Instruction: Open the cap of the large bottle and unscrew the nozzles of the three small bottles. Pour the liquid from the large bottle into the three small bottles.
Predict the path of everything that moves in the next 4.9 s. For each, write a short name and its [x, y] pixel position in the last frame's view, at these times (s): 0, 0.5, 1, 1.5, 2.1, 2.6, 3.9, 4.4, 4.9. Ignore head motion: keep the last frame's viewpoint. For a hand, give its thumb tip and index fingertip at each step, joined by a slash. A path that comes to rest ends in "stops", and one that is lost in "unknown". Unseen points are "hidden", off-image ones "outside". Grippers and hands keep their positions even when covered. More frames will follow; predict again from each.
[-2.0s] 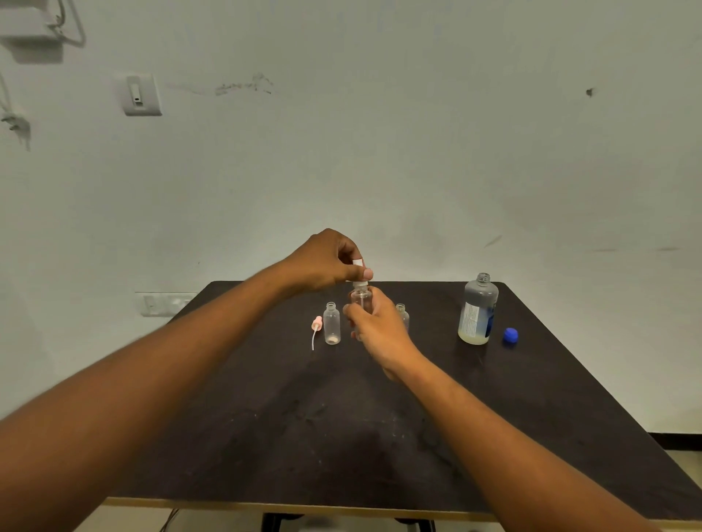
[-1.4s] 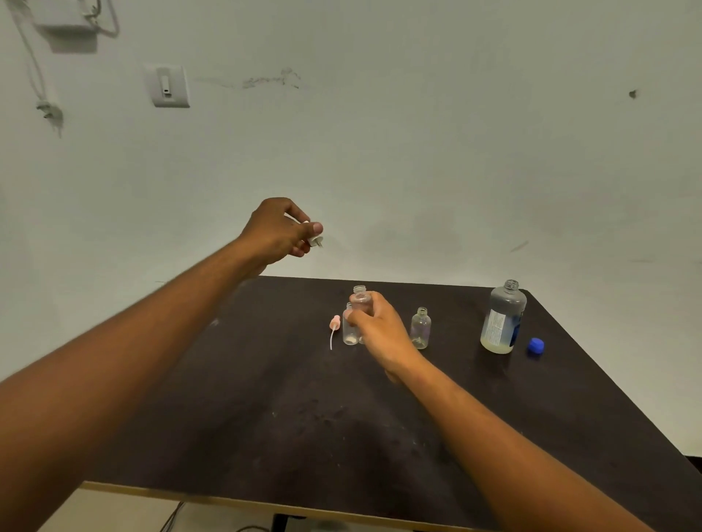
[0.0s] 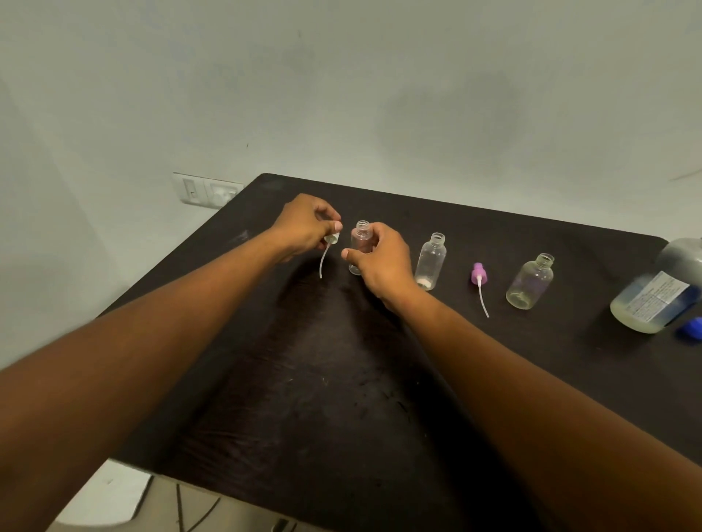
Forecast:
left hand: [339, 225]/[338, 221] [346, 232]/[343, 230] [347, 232]/[343, 232] [347, 230]/[335, 221] [341, 241]/[333, 223] [343, 222]/[330, 200] [608, 285]/[566, 217] [596, 284]/[550, 214] [564, 290]/[549, 269]
right hand: [344, 251]/[357, 235] [345, 258]/[373, 213] [347, 255]/[378, 206] [352, 245]/[388, 200] [367, 247]/[408, 190] [421, 247]/[461, 181] [669, 287]/outside [635, 265]/outside [643, 270]/[683, 259]

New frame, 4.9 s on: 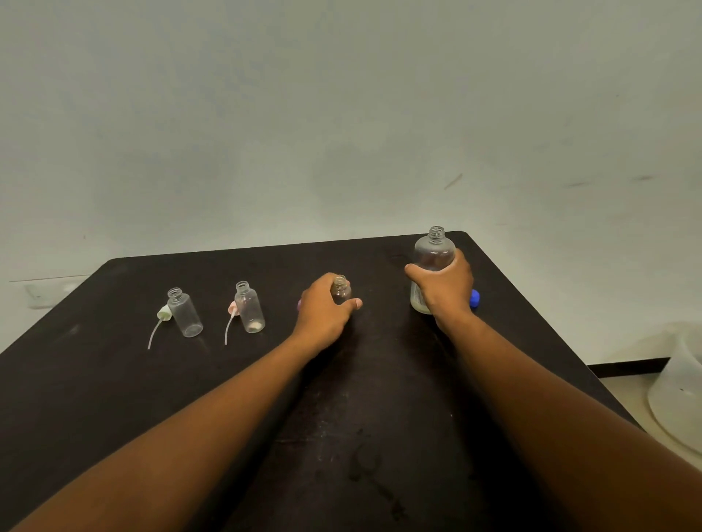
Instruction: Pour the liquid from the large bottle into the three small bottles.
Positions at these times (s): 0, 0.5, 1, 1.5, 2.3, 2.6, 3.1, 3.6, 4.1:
small yellowish clear bottle: [340, 296] [341, 293] [326, 303] [297, 321] [288, 326] [288, 328] [284, 333] [282, 340] [280, 345]
large clear labelled bottle: [432, 271] [431, 281] [408, 297] [387, 316] [372, 310] [372, 302] [366, 292] [365, 288] [363, 285]
left hand: [360, 298]/[347, 285] [357, 293]/[349, 288] [347, 307]/[332, 301] [310, 331]/[306, 313] [304, 336]/[301, 311] [302, 340]/[297, 315] [296, 344]/[290, 317] [297, 350]/[291, 321] [299, 353]/[288, 326]
right hand: [408, 267]/[433, 251] [407, 276]/[429, 254] [376, 303]/[395, 264] [354, 342]/[357, 290] [348, 359]/[341, 293] [356, 352]/[346, 291] [357, 344]/[343, 280] stops

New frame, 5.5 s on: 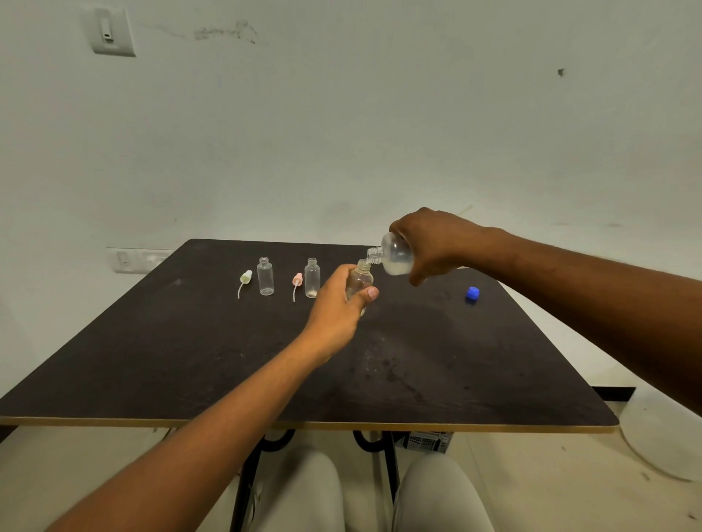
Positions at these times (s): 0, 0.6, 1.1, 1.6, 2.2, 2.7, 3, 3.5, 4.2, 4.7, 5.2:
small clear bottle: [311, 277] [311, 277] [311, 277] [311, 277] [311, 277] [311, 277] [311, 277] [311, 277] [311, 277] [319, 279] [351, 278]
small yellowish clear bottle: [360, 284] [360, 286] [367, 282] [373, 275] [375, 275] [378, 279] stops
large clear labelled bottle: [412, 252] [412, 254] [417, 265] [422, 273] [422, 272] [426, 266] [428, 264] [411, 261] [366, 262] [372, 268] [408, 274]
left hand: [374, 284]/[369, 271] [375, 286]/[369, 272] [379, 282]/[374, 268] [386, 274]/[380, 263] [385, 278]/[378, 266] [388, 284]/[380, 271] [388, 285]/[373, 263] [365, 289]/[343, 263] [324, 277]/[298, 257] [329, 283]/[321, 278] [361, 282]/[355, 271]
right hand: [411, 284]/[399, 246] [412, 286]/[402, 249] [406, 291]/[402, 258] [401, 283]/[402, 263] [401, 271]/[415, 254] [407, 263]/[419, 248] [407, 262]/[419, 247] [386, 258]/[400, 240] [343, 263]/[356, 244] [349, 271]/[363, 250] [384, 279]/[391, 254]

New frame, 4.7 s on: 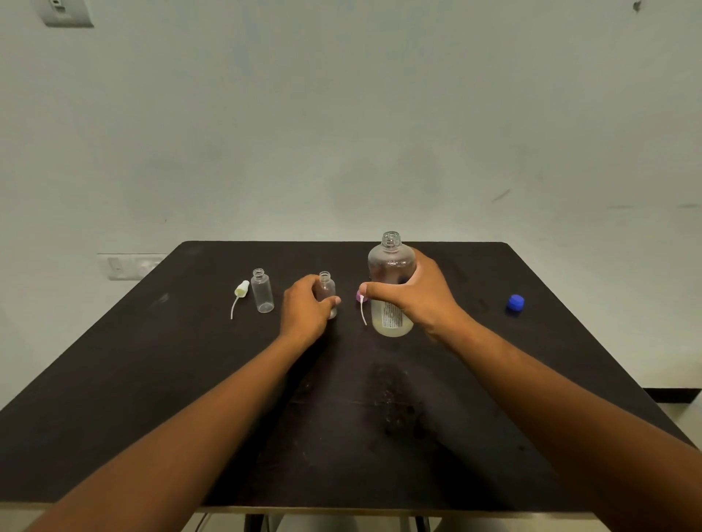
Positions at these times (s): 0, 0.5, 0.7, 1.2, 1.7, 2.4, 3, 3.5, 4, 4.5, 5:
small clear bottle: [326, 294] [363, 304] [380, 308] [396, 317] [389, 322] [384, 324] [382, 329] [380, 331] [379, 333] stops
large clear labelled bottle: [392, 285] [441, 299] [463, 305] [467, 309] [466, 300] [462, 290] [460, 286] [457, 286] [454, 285] [450, 281] [447, 280]
left hand: [337, 299]/[328, 292] [377, 308]/[369, 293] [391, 312]/[386, 294] [410, 323]/[406, 298] [403, 328]/[399, 302] [400, 332]/[392, 304] [395, 336]/[387, 313] [398, 338]/[388, 315] [396, 339]/[386, 311] [390, 336]/[383, 310] [390, 335]/[381, 310]
right hand: [361, 291]/[379, 261] [408, 309]/[416, 271] [431, 322]/[431, 278] [440, 339]/[434, 285] [449, 337]/[439, 287] [449, 334]/[438, 279] [455, 327]/[441, 277] [457, 323]/[441, 277] [455, 323]/[437, 276] [449, 321]/[431, 271] [446, 320]/[426, 269]

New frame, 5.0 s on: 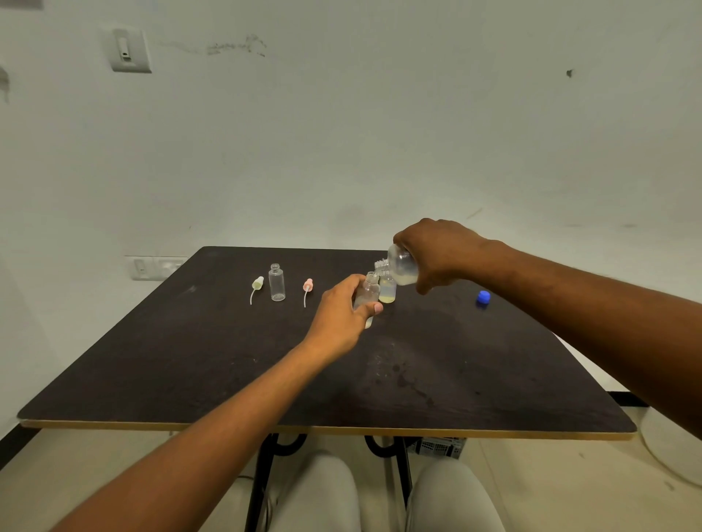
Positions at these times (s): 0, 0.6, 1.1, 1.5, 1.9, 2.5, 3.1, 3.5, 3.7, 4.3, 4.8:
small clear bottle: [276, 283] [276, 283] [276, 283] [276, 283] [276, 283] [276, 282] [275, 280] [288, 284] [309, 288] [378, 301] [379, 302]
small clear bottle: [367, 298] [364, 294] [353, 278] [336, 276] [334, 281] stops
large clear labelled bottle: [420, 262] [414, 267] [405, 274] [404, 272] [402, 272] [363, 282] [331, 290] [347, 290] [368, 295] [443, 303] [432, 299]
left hand: [379, 302]/[373, 286] [375, 298]/[370, 281] [364, 281]/[356, 270] [345, 282]/[337, 272] [343, 287]/[334, 276] [306, 284]/[285, 268] [286, 280]/[276, 272] [297, 280]/[292, 276] [318, 285]/[314, 279] [387, 300]/[377, 283] [390, 303]/[381, 284]
right hand: [419, 290]/[406, 255] [408, 295]/[402, 261] [383, 283]/[388, 259] [384, 273]/[393, 252] [381, 273]/[391, 252] [341, 286]/[349, 262] [312, 295]/[319, 275] [324, 293]/[334, 269] [346, 298]/[354, 274] [421, 313]/[421, 283] [412, 321]/[408, 285]

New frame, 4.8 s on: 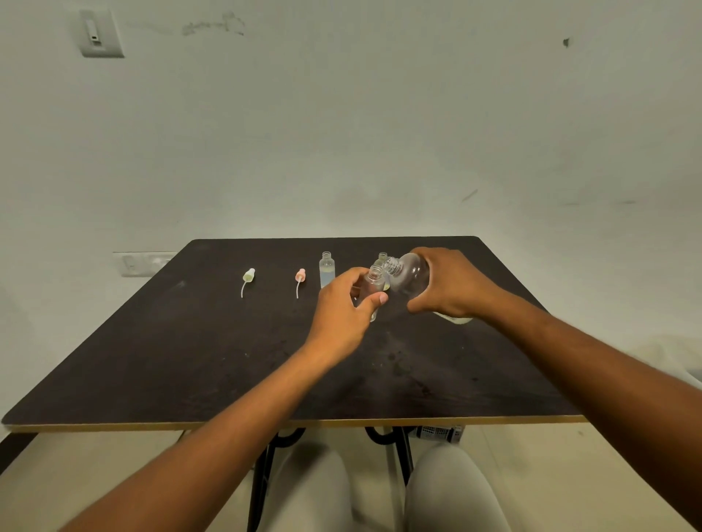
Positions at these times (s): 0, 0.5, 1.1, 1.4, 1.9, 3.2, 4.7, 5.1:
small clear bottle: [371, 291] [364, 294] [358, 297] [356, 298] [355, 298] [353, 301] [347, 298] [331, 285]
large clear labelled bottle: [426, 285] [418, 278] [411, 271] [408, 268] [403, 263] [398, 263] [395, 271] [388, 290]
left hand: [382, 292]/[372, 271] [375, 295]/[366, 271] [370, 300]/[355, 276] [368, 301]/[355, 279] [365, 302]/[352, 277] [363, 303]/[350, 282] [357, 297]/[346, 277] [339, 284]/[332, 268]
right hand: [406, 309]/[401, 271] [411, 303]/[404, 271] [409, 297]/[401, 264] [410, 294]/[397, 262] [411, 290]/[395, 260] [407, 287]/[385, 258] [390, 299]/[384, 268] [370, 302]/[371, 275]

